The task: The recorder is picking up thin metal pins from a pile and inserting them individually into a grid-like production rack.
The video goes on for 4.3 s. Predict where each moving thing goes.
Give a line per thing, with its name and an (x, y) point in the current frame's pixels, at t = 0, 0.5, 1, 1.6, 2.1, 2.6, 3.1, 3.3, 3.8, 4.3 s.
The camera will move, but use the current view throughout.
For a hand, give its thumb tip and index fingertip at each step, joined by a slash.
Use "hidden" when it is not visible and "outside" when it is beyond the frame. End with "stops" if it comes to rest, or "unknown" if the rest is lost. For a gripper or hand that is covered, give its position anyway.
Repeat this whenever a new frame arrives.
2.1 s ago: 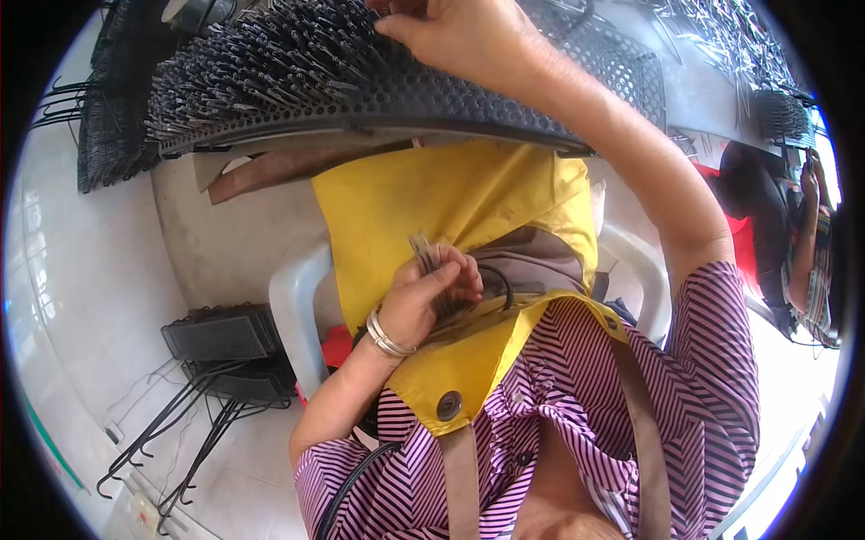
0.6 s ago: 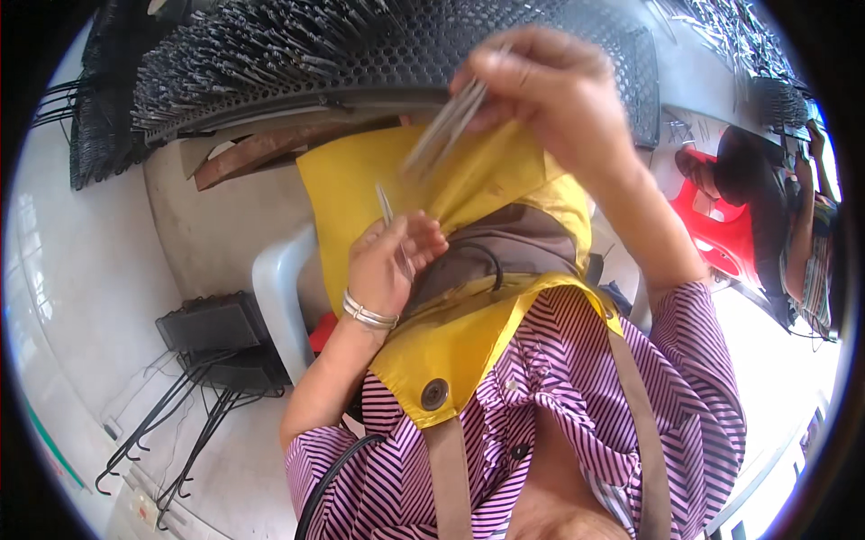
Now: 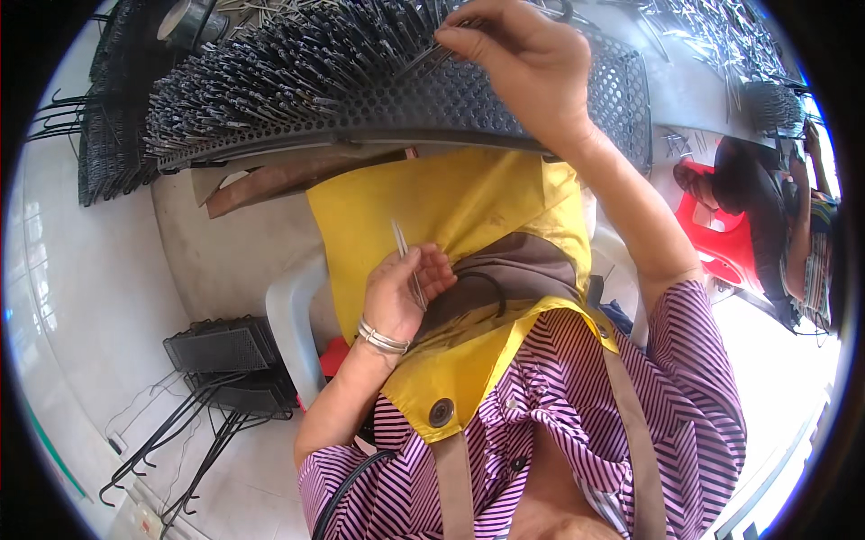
small bunch of thin metal pins: (408, 263) (409, 264) (413, 265) (412, 265) (409, 246) (414, 238) (414, 236) (415, 235) (445, 262) (423, 242)
few thin metal pins: (430, 54) (415, 67) hidden hidden hidden hidden hidden hidden hidden hidden
single thin metal pin: hidden hidden hidden hidden hidden hidden hidden hidden (431, 235) (384, 65)
left hand: (409, 249)/(432, 249) (412, 251)/(433, 250) (414, 250)/(435, 249) (416, 249)/(436, 248) (404, 237)/(437, 227) (398, 219)/(441, 208) (400, 219)/(445, 207) (395, 216)/(449, 204) (430, 238)/(470, 243) (422, 226)/(447, 227)
right hand: (453, 30)/(462, 22) (429, 51)/(436, 41) (375, 53)/(390, 41) (413, 58)/(412, 48) (424, 70)/(418, 63) (417, 51)/(428, 52) (413, 87)/(425, 75) (423, 171)/(423, 149) (436, 211)/(432, 198) (409, 31)/(419, 18)

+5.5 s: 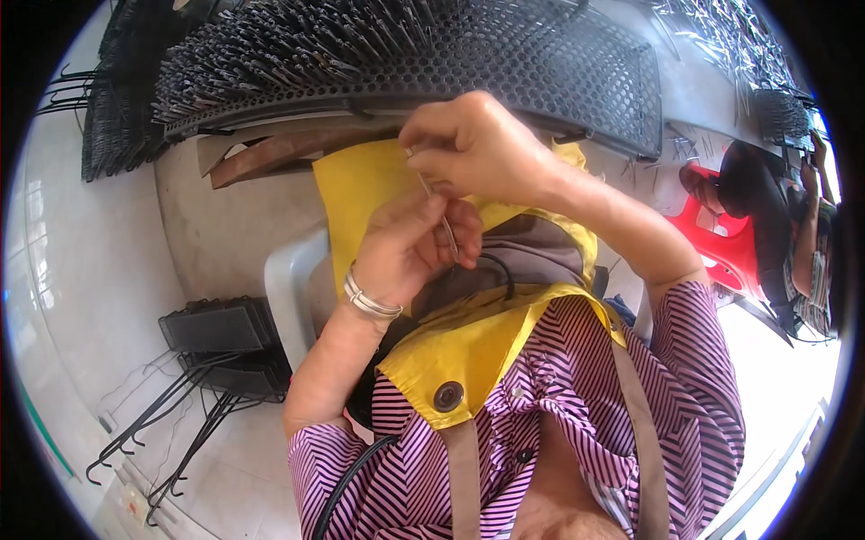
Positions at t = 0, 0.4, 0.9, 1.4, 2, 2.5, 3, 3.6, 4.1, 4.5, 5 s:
small bunch of thin metal pins: (435, 207) (417, 102) hidden hidden hidden hidden hidden hidden hidden hidden hidden
large bundle of thin metal pins: hidden hidden hidden hidden hidden hidden outside outside outside hidden (580, 49)
left hand: (429, 197)/(463, 188) (394, 178)/(419, 174) (367, 185)/(385, 181) (368, 193)/(383, 190) (601, 46)/(596, 49) outside outside outside outside unknown
right hand: (419, 159)/(413, 143) (423, 68)/(423, 49) (378, 45)/(370, 33) (429, 82)/(414, 42) (645, 58)/(649, 60) (640, 60)/(645, 60) (641, 63)/(646, 61) (642, 62)/(647, 62) (642, 60)/(647, 59) (644, 54)/(648, 53) (651, 81)/(651, 23)

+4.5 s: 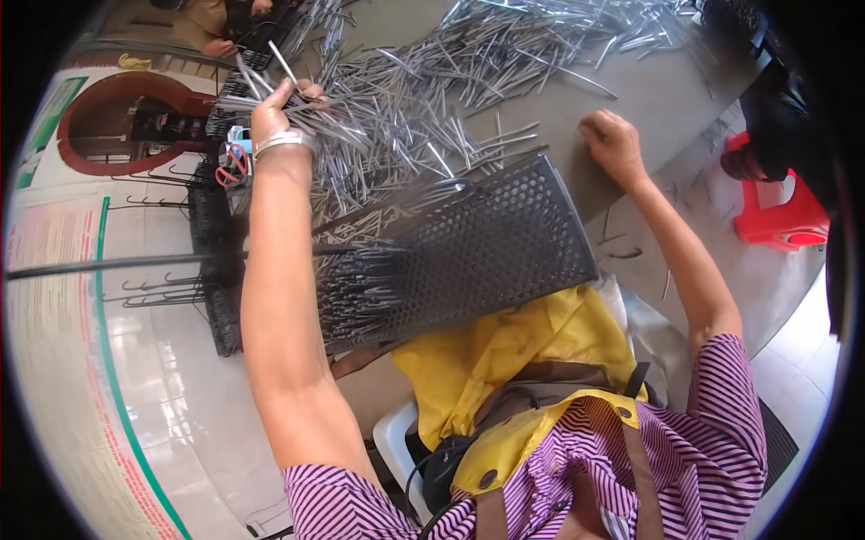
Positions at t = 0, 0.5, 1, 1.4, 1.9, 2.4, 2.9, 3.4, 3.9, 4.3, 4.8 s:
large bundle of thin metal pins: (300, 113) (441, 299) (473, 408) (466, 410) (472, 406) (465, 397) (457, 396) (455, 399) (454, 400) stops
single thin metal pin: hidden hidden hidden hidden hidden hidden (462, 322) (397, 280) hidden hidden hidden
left hand: (288, 76)/(303, 79) (465, 300)/(471, 269) (497, 411)/(500, 387) (494, 411)/(491, 381) (489, 410)/(489, 382) (485, 406)/(488, 389) (475, 399)/(477, 386) (474, 404)/(475, 393) (469, 402)/(470, 389) (470, 401)/(468, 384) (463, 400)/(467, 395)
right hand: (587, 126)/(590, 120) (490, 293)/(508, 184) (434, 354)/(430, 351) (405, 373)/(413, 349) (431, 359)/(439, 365) (460, 360)/(465, 345) (462, 295)/(469, 287) (391, 255)/(403, 255) (388, 293)/(406, 276) (462, 396)/(466, 385) (464, 320)/(465, 314)

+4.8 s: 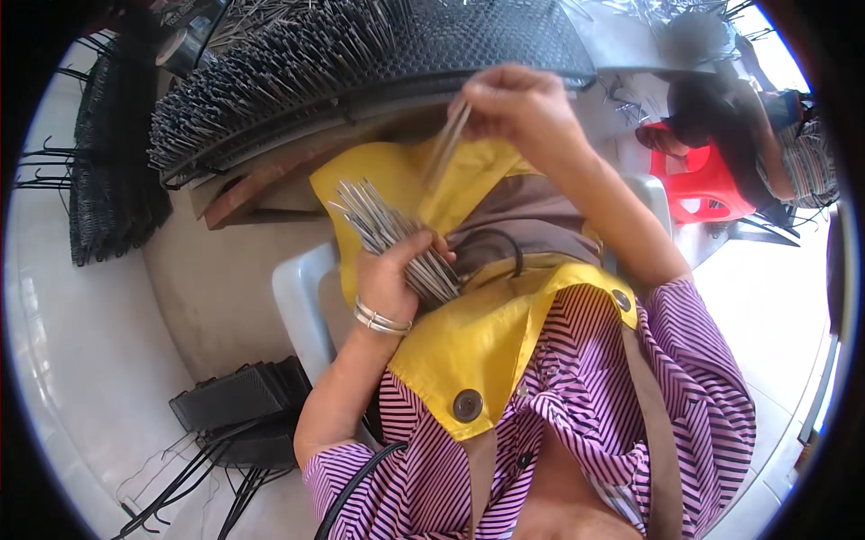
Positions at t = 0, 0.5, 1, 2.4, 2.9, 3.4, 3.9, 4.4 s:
few thin metal pins: (445, 151) (404, 31) hidden hidden hidden hidden hidden hidden
few thin metal pins: hidden hidden hidden (440, 231) (445, 237) (455, 172) (394, 34) (396, 30)
left hand: (425, 234)/(427, 230) (428, 232)/(425, 225) (431, 232)/(424, 223) (437, 238)/(436, 219) (439, 240)/(431, 209) (429, 233)/(427, 227) stops
right hand: (473, 89)/(467, 90) outside (369, 22)/(382, 24) (438, 217)/(432, 200) (442, 212)/(434, 193) (463, 133)/(456, 111) (410, 0)/outside (410, 5)/outside

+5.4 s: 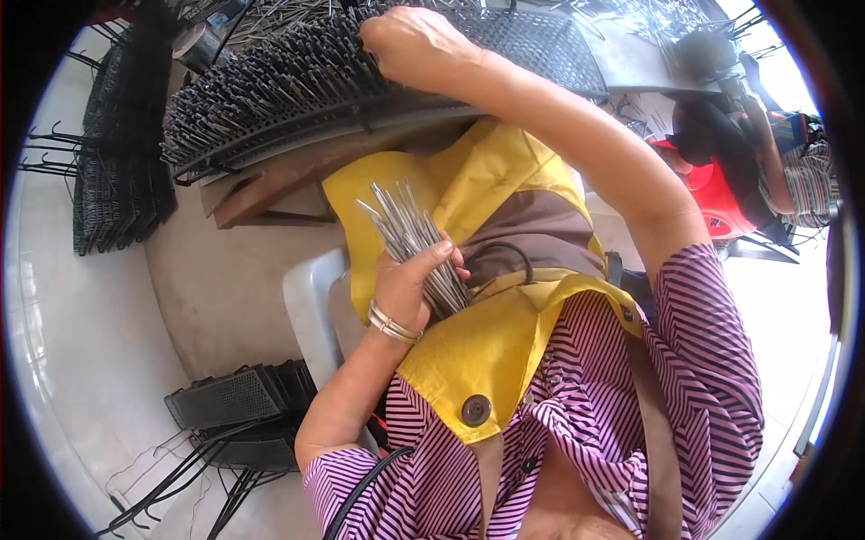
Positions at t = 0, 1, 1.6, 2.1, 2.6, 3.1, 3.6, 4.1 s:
few thin metal pins: hidden (447, 206) (412, 59) (394, 60) (376, 67) (385, 68) (386, 62) hidden
left hand: (444, 245)/(443, 236) (461, 253)/(463, 233) stops
right hand: (374, 52)/(372, 48) (433, 177)/(436, 179) (442, 25)/(439, 31) (405, 36)/(412, 31) (368, 46)/(383, 38) (374, 44)/(382, 38) (379, 40)/(384, 34) (354, 42)/(370, 34)

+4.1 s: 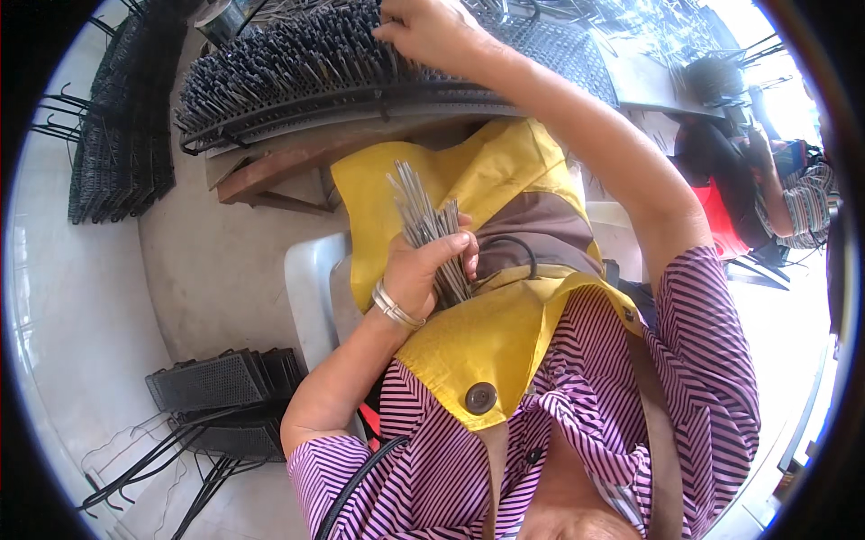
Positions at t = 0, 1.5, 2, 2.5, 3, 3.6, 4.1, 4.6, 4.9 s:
large bundle of thin metal pins: (432, 235) (430, 235) (429, 234) (433, 237) (467, 184) (486, 142) (473, 170) (469, 189) (476, 192)
few thin metal pins: hidden hidden hidden hidden (475, 135) (523, 90) (532, 51) (507, 7) (489, 16)
left hand: (463, 239)/(464, 223) (459, 237)/(459, 219) (459, 235)/(459, 218) (464, 239)/(467, 224) (497, 188)/(494, 178) (519, 142)/(519, 130) (505, 169)/(503, 157) (500, 188)/(498, 176) (504, 191)/(503, 179)
right hand: (382, 31)/(397, 26) (450, 27)/(445, 25) (395, 35)/(407, 38) (411, 160)/(417, 155) (484, 99)/(481, 112) (530, 69)/(523, 66) (554, 31)/(553, 34) outside (488, 8)/outside

